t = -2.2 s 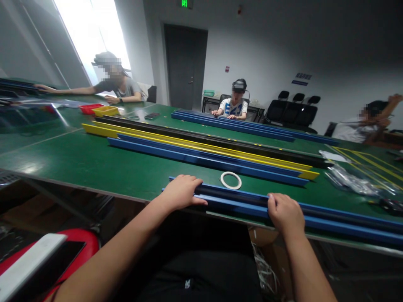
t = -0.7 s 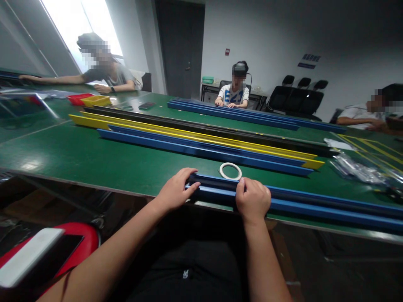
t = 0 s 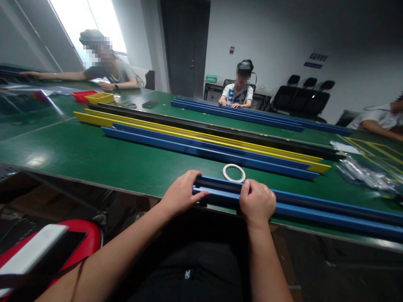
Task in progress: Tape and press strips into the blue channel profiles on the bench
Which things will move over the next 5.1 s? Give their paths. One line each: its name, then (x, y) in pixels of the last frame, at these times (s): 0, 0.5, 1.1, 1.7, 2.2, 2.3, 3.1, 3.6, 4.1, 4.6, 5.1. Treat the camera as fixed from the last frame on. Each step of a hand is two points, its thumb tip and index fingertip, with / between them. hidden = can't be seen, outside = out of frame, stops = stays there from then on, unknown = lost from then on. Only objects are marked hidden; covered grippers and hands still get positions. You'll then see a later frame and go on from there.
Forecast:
left hand: (207, 192)/(203, 175) (207, 192)/(197, 190) (207, 192)/(200, 188) (207, 192)/(200, 188) (207, 192)/(197, 191) (207, 192)/(197, 191) (207, 192)/(199, 189) stops

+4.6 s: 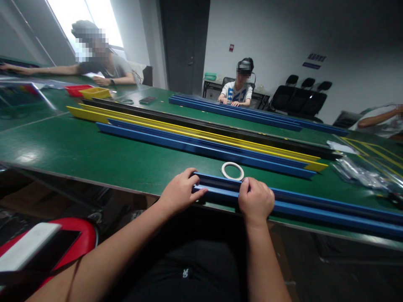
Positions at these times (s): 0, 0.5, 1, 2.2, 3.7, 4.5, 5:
right hand: (246, 180)/(245, 183) (246, 180)/(245, 184) (246, 180)/(245, 184) (247, 181)/(245, 184) (247, 180)/(245, 184) (246, 180)/(245, 184) (230, 177)/(230, 185)

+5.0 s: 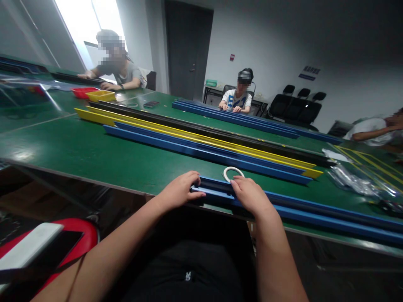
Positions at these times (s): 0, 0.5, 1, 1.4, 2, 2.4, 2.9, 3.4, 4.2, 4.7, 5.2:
long blue channel with black strip: (296, 215) (299, 212) (303, 213) (303, 213) (303, 213) (303, 213) (303, 213) (303, 213) (303, 213) (306, 213) (266, 202)
white tape roll: (234, 175) (232, 174) (214, 183) (217, 189) (246, 193) (255, 194) (266, 196) (274, 198) (287, 201) (287, 202) (258, 192)
left hand: (205, 195)/(199, 188) (202, 187)/(202, 182) (204, 186)/(205, 182) (200, 181)/(198, 181) (196, 183)/(197, 167) (197, 181)/(200, 172) (197, 182)/(197, 179) (236, 192)/(236, 190) (223, 188)/(224, 186) (241, 192)/(242, 192) (181, 178)/(181, 178)
right hand: (233, 182)/(232, 189) (234, 178)/(232, 180) (220, 193)/(213, 195) (217, 196)/(212, 189) (235, 192)/(240, 189) (235, 191)/(242, 191) (241, 188)/(240, 189) (239, 192)/(243, 191) (254, 194)/(257, 194) (257, 192)/(256, 194) (251, 193)/(256, 189)

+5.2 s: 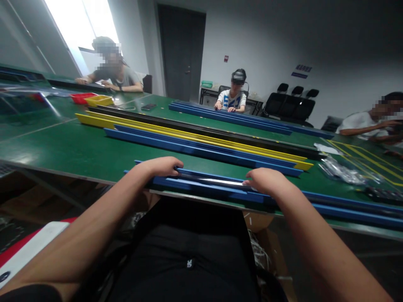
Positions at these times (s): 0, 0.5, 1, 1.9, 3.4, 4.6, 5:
long blue channel with black strip: (258, 192) (256, 193) (249, 193) (221, 189) (170, 179) (160, 178) (163, 178)
white tape roll: (251, 184) (280, 190) (249, 187) (289, 196) (283, 193) (237, 192) (266, 191)
left hand: (179, 174)/(178, 174) (222, 184)/(222, 181) (231, 184)/(230, 184) (235, 188)/(233, 185) (233, 188)/(230, 184) (200, 182)/(197, 176) (202, 180)/(196, 177)
right hand: (244, 184)/(248, 181) (248, 186)/(253, 186) (245, 186)/(246, 185) (258, 189)/(261, 191) (251, 188)/(255, 189) (233, 194)/(225, 186) (257, 190)/(261, 186)

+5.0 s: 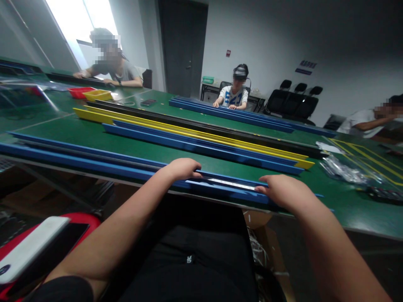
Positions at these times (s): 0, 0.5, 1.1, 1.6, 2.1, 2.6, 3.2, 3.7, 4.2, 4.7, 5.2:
long blue channel with black strip: (161, 174) (161, 174) (161, 174) (161, 174) (165, 175) (141, 170) (140, 172) (140, 172) (140, 172) (146, 172) (141, 169)
white tape roll: (267, 189) (290, 190) (287, 191) (285, 191) (285, 193) (235, 187) (244, 184) (263, 190) (282, 196) (256, 191) (243, 186)
left hand: (203, 177)/(197, 174) (206, 178)/(202, 174) (224, 183)/(222, 179) (228, 184)/(226, 180) (247, 187)/(248, 185) (221, 186)/(219, 184) (213, 184)/(211, 183) (213, 185)/(213, 181) (235, 189)/(232, 187) (233, 189)/(231, 186) (215, 184)/(213, 181)
right hand: (258, 188)/(262, 184) (253, 188)/(259, 186) (253, 187)/(259, 186) (258, 185)/(257, 186) (254, 186)/(258, 186) (236, 186)/(229, 184) (237, 179)/(235, 174) (247, 190)/(254, 192) (251, 188)/(252, 192) (253, 188)/(252, 190) (239, 185)/(235, 185)

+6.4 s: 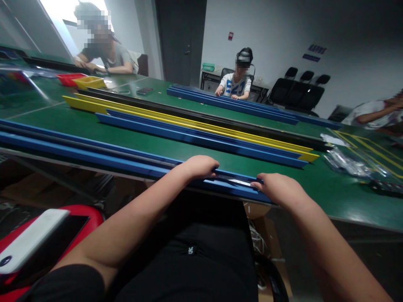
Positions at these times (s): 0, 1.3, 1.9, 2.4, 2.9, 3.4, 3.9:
white tape roll: (260, 185) (261, 185) (261, 184) (263, 184) (266, 188) stops
left hand: (216, 176)/(214, 172) (221, 177)/(214, 172) (221, 177)/(217, 172) (221, 181)/(222, 176) (206, 175)/(204, 174) (196, 172)/(195, 172) (182, 170)/(184, 171)
right hand: (252, 183)/(259, 184) (254, 183)/(256, 179) (255, 182)/(256, 180) (259, 182)/(256, 180) (262, 187)/(259, 186) stops

